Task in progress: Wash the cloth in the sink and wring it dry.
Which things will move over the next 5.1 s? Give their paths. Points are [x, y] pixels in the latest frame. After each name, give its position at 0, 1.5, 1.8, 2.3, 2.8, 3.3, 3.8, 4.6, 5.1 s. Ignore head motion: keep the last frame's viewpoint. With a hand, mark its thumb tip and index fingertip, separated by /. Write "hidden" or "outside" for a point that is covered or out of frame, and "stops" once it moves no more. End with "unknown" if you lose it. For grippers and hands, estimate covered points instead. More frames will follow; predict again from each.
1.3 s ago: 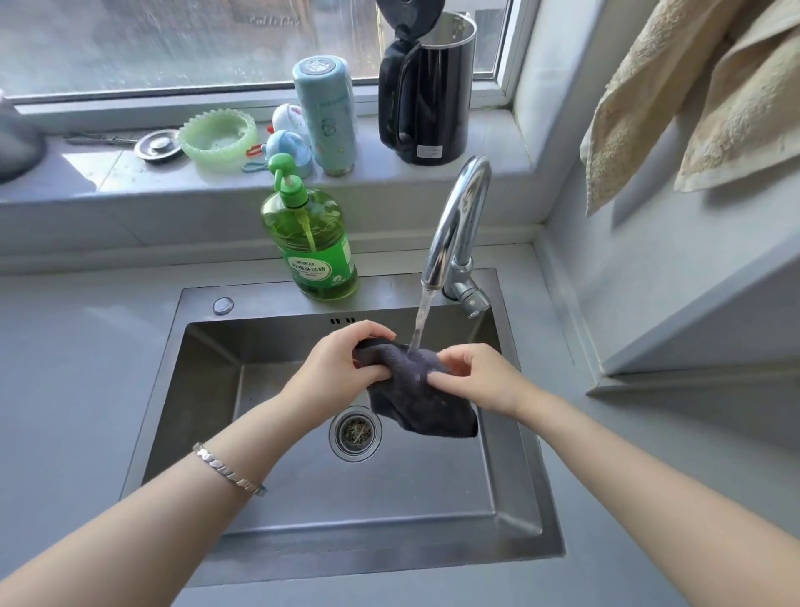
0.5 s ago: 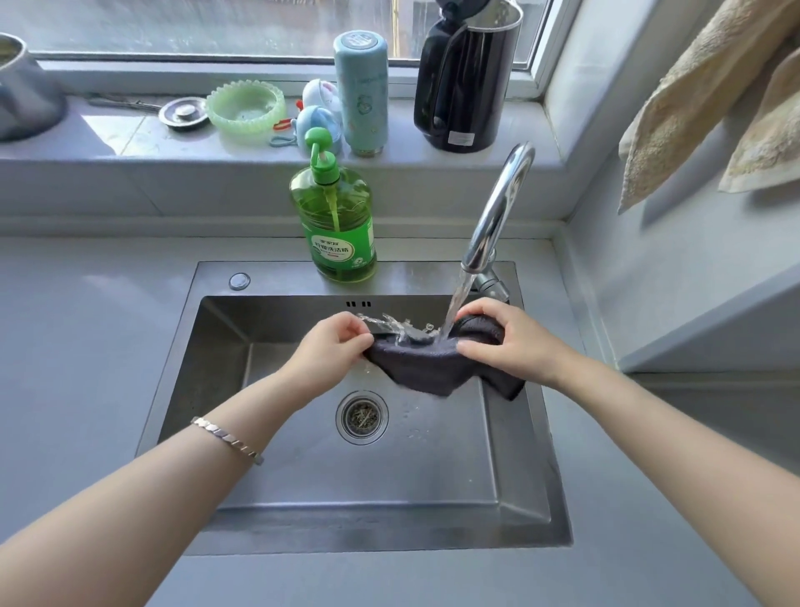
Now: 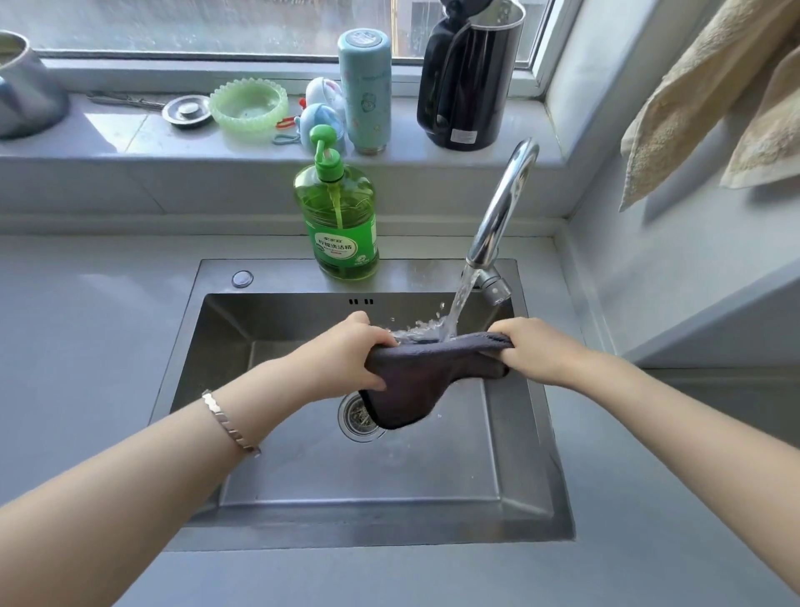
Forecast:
pink and gray cloth: [422, 373] [434, 366] [440, 367] [440, 376] [437, 368] [434, 370] [436, 370] [414, 352] [425, 388]
left hand: [390, 376]/[395, 353] [418, 331]/[396, 357] [427, 317]/[436, 337] [432, 327]/[419, 361] [426, 325]/[432, 343] [417, 340]/[397, 367] [431, 353]/[438, 375] [443, 364]/[422, 342] [452, 412]/[449, 400]
right hand: [493, 346]/[492, 358] [455, 310]/[457, 339] [431, 321]/[420, 339] [438, 315]/[436, 335] [430, 322]/[419, 347] [451, 307]/[458, 335] [447, 333]/[447, 322] [476, 317]/[473, 294] [425, 397]/[421, 337]

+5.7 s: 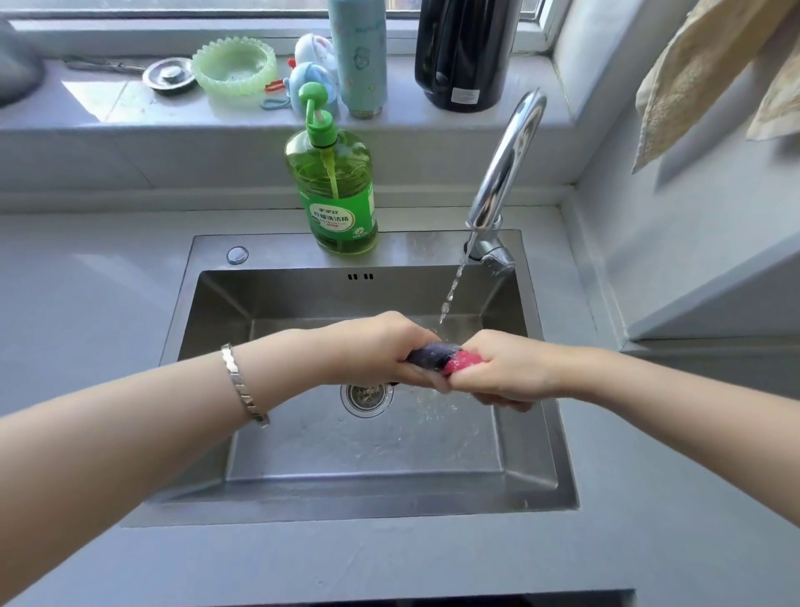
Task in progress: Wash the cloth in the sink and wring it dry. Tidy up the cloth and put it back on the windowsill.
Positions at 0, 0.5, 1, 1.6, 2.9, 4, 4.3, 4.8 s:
pink and gray cloth: [444, 359] [436, 346] [429, 366] [447, 360] [389, 357] [450, 380] [453, 389] [430, 390]
left hand: [452, 390]/[430, 378] [442, 310]/[453, 346] [429, 406]/[412, 394] [441, 374]/[422, 366] [363, 322]/[356, 317] [385, 394]/[398, 385] [372, 351]/[380, 350] [337, 359]/[329, 351]
right hand: [454, 381]/[475, 386] [456, 340]/[428, 308] [435, 375]/[449, 371] [459, 398]/[490, 367] [427, 384]/[430, 366] [489, 352]/[504, 354] [538, 342]/[567, 353] [520, 371]/[520, 344]

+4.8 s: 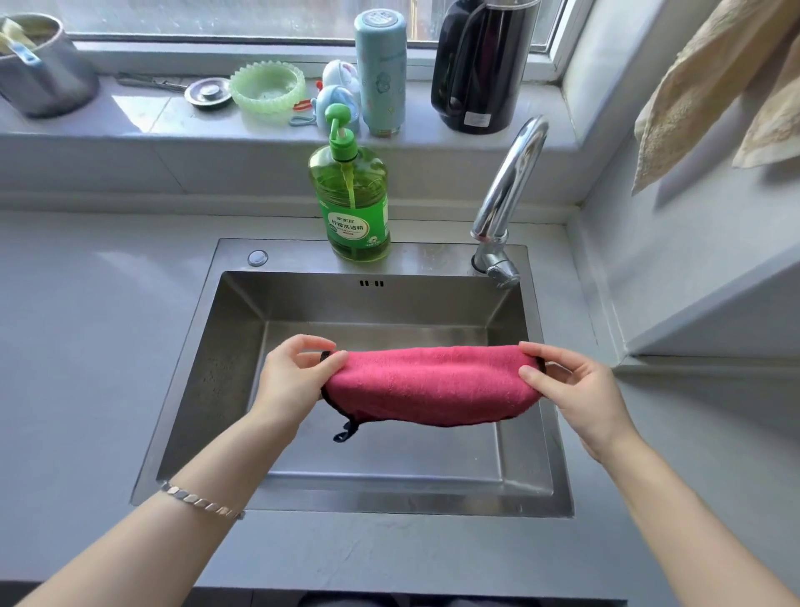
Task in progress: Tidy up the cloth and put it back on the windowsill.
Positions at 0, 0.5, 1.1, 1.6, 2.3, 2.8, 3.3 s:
pink and gray cloth: [431, 386] [431, 369] [436, 376] [431, 378] [229, 294] [102, 131] [114, 110]
left hand: [347, 353]/[340, 345] [338, 364]/[347, 352] [395, 357]/[390, 367] [421, 397]/[405, 354] [208, 297]/[207, 280] [85, 137]/[77, 107] [122, 140]/[142, 121]
right hand: [517, 373]/[517, 347] [528, 375]/[517, 347] [471, 349]/[478, 358] [444, 369]/[446, 357] [267, 297]/[262, 267] [128, 130]/[119, 118] [168, 130]/[168, 131]

